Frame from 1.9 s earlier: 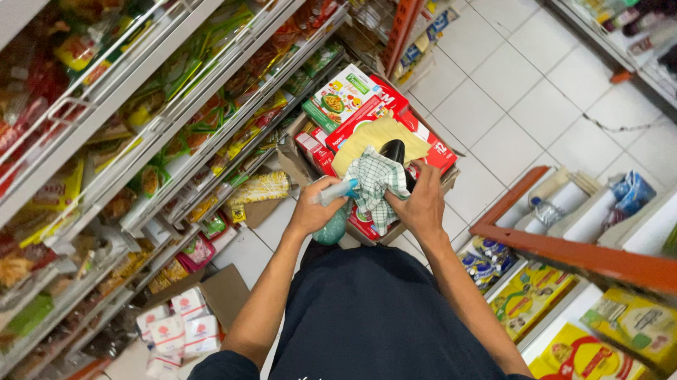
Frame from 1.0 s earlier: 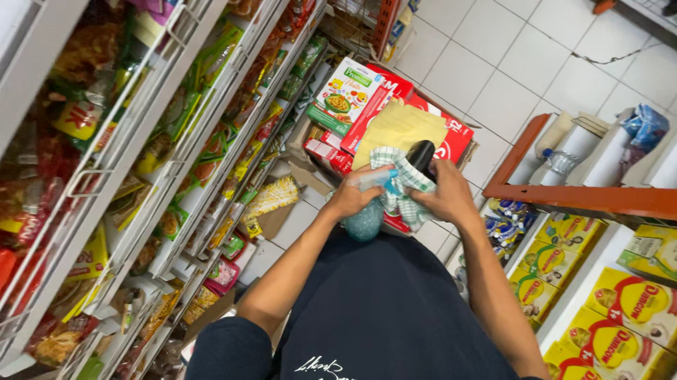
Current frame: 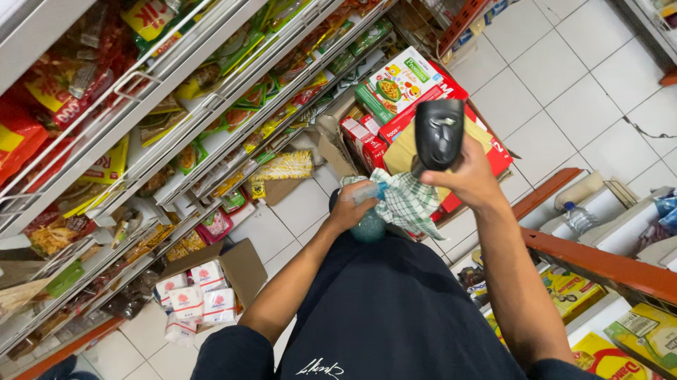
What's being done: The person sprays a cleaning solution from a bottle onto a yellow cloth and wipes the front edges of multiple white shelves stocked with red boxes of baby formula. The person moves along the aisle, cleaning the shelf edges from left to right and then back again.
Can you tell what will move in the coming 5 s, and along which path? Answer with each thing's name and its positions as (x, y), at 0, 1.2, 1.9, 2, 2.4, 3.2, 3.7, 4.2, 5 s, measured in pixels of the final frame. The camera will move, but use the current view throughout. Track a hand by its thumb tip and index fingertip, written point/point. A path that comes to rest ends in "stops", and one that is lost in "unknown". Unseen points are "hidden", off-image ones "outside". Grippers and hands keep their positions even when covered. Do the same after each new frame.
teal spray bottle: (366, 217) (362, 210) (377, 201) (372, 195) (370, 195) (391, 186) (406, 189) (426, 214) (479, 265)
green and white checkered cloth: (407, 201) (407, 201) (432, 185) (423, 158) (398, 156) (399, 123) stops
black barcode scanner: (438, 134) (369, 143) (396, 129) stops
yellow cloth: (423, 146) (423, 146) (423, 146) (423, 146) (423, 146) (423, 146) (500, 177) (537, 218) (590, 323)
left hand: (378, 201)/(378, 193) (368, 187)/(360, 168) (375, 181)/(370, 166) (369, 174)/(366, 166) (371, 175)/(377, 163) (400, 164)/(407, 148) (424, 171)/(438, 155) (454, 210)/(486, 195) (501, 261)/(526, 277)
right hand: (426, 179)/(433, 136) (373, 165)/(361, 126) (437, 170)/(439, 156) (439, 148)/(445, 136) (398, 149)/(411, 125) (462, 168)/(489, 159) (508, 190)/(534, 184) (526, 236)/(573, 217) (566, 361)/(586, 343)

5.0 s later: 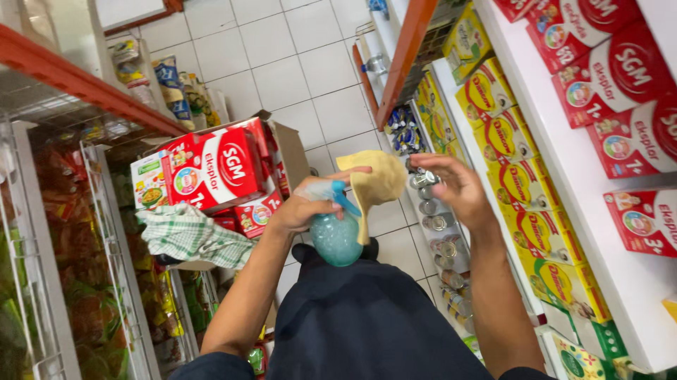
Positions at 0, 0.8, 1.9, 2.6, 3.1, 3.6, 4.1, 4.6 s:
teal spray bottle: (336, 227) (404, 203) (415, 204) (421, 216) (482, 240) outside outside outside
yellow cloth: (374, 179) (489, 164) (528, 179) (560, 205) (647, 276) outside hidden hidden
left hand: (337, 209)/(358, 192) (419, 188)/(435, 162) (440, 197)/(459, 192) (447, 213)/(455, 215) (506, 247)/(522, 251) outside outside outside
right hand: (428, 191)/(418, 169) (472, 177)/(460, 171) (501, 203)/(499, 192) (522, 226)/(524, 213) (581, 284)/(594, 272) outside unknown

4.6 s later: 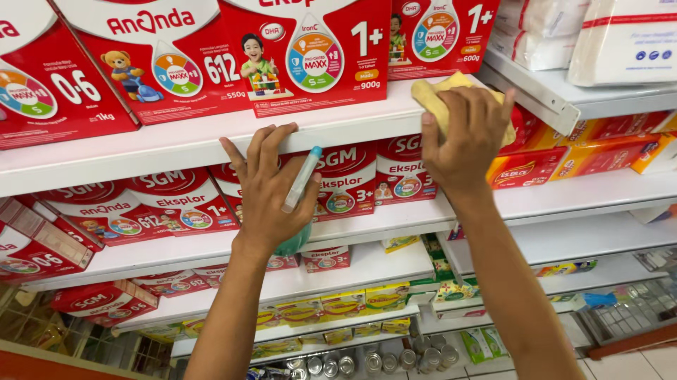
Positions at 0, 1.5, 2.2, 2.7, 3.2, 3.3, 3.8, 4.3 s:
teal spray bottle: (296, 216) (102, 282) (33, 287) (24, 280) (28, 280) (32, 278) (14, 287) (28, 285)
yellow cloth: (461, 103) (117, 150) outside outside (51, 163) (63, 157) outside outside
left hand: (317, 176)/(313, 166) (105, 238)/(107, 229) outside outside outside/(21, 225) (8, 226)/(25, 221) outside outside
right hand: (428, 111)/(442, 93) (112, 187)/(77, 155) (28, 217)/outside outside (108, 197)/(40, 179) (115, 196)/(52, 180) outside (14, 228)/outside

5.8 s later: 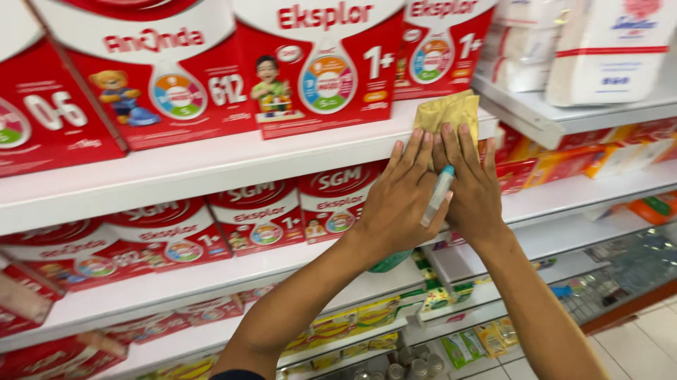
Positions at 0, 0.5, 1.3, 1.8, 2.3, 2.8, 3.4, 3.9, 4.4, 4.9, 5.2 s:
teal spray bottle: (407, 241) (427, 241) (209, 326) (53, 379) outside outside (9, 369) (55, 353) (113, 326) (168, 304) (167, 302)
yellow cloth: (447, 118) (472, 129) (203, 179) outside outside outside outside (37, 232) (76, 205) (248, 175) (187, 168)
left hand: (448, 196)/(437, 174) (467, 200)/(461, 174) (221, 269)/(206, 248) (27, 318)/(26, 306) outside outside (7, 297)/outside (57, 283)/(50, 269) (122, 264)/(115, 251) (189, 245)/(180, 236) (188, 248)/(178, 238)
right hand: (433, 176)/(436, 136) (430, 181)/(457, 140) (217, 242)/(182, 208) (45, 289)/outside outside outside outside (27, 259)/(24, 238) (93, 240)/(70, 202) (246, 189)/(252, 168) (162, 205)/(169, 173)

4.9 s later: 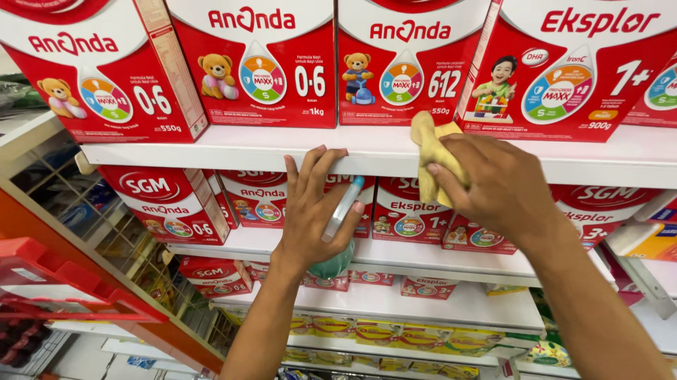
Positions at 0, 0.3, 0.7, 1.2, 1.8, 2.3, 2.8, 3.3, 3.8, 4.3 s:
teal spray bottle: (332, 248) (331, 246) (361, 240) (454, 250) (526, 262) (536, 258) (541, 260) (546, 261) (533, 259) (406, 272)
yellow cloth: (436, 156) (385, 135) (400, 138) outside outside (663, 148) outside outside outside (520, 155)
left hand: (362, 204)/(355, 195) (359, 207)/(352, 195) (387, 201)/(382, 189) (507, 224)/(502, 199) (591, 226)/(585, 195) (594, 222)/(589, 196) (597, 219)/(595, 198) (596, 222)/(595, 203) (583, 226)/(580, 207) (427, 231)/(428, 217)
right hand: (431, 169)/(441, 150) (355, 163)/(368, 136) (397, 178)/(395, 143) (672, 171)/outside outside (635, 155)/(644, 135) outside outside (667, 175)/outside (471, 187)/(503, 155)

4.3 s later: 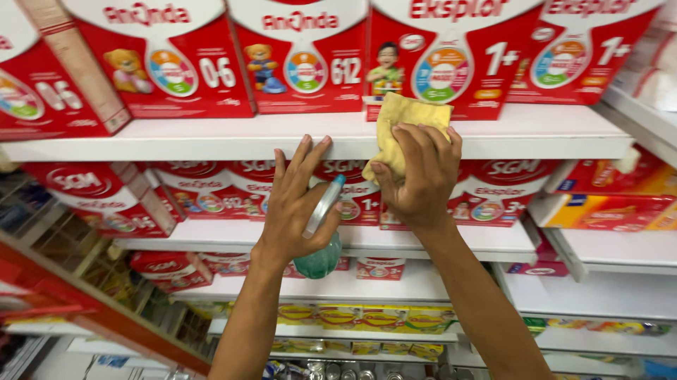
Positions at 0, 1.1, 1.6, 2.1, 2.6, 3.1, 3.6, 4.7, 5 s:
teal spray bottle: (317, 245) (153, 268) (127, 262) (133, 264) (250, 274) (356, 268) (454, 296) stops
yellow cloth: (408, 129) (102, 145) (11, 157) (69, 153) (245, 142) (501, 156) (636, 195) (557, 248) (518, 247)
left hand: (336, 205)/(338, 193) (129, 241)/(135, 230) (77, 244)/(99, 227) (114, 242)/(133, 225) (265, 250)/(274, 234) (382, 238)/(386, 232) (480, 270)/(487, 265) (466, 280)/(465, 267) (465, 278)/(463, 268)
right hand: (369, 161)/(396, 130) (109, 194)/(74, 170) (60, 198)/(6, 178) (121, 191)/(80, 173) (266, 191)/(235, 163) (494, 199)/(483, 164) (613, 225)/(646, 196) (541, 269)/(542, 246) (516, 270)/(515, 249)

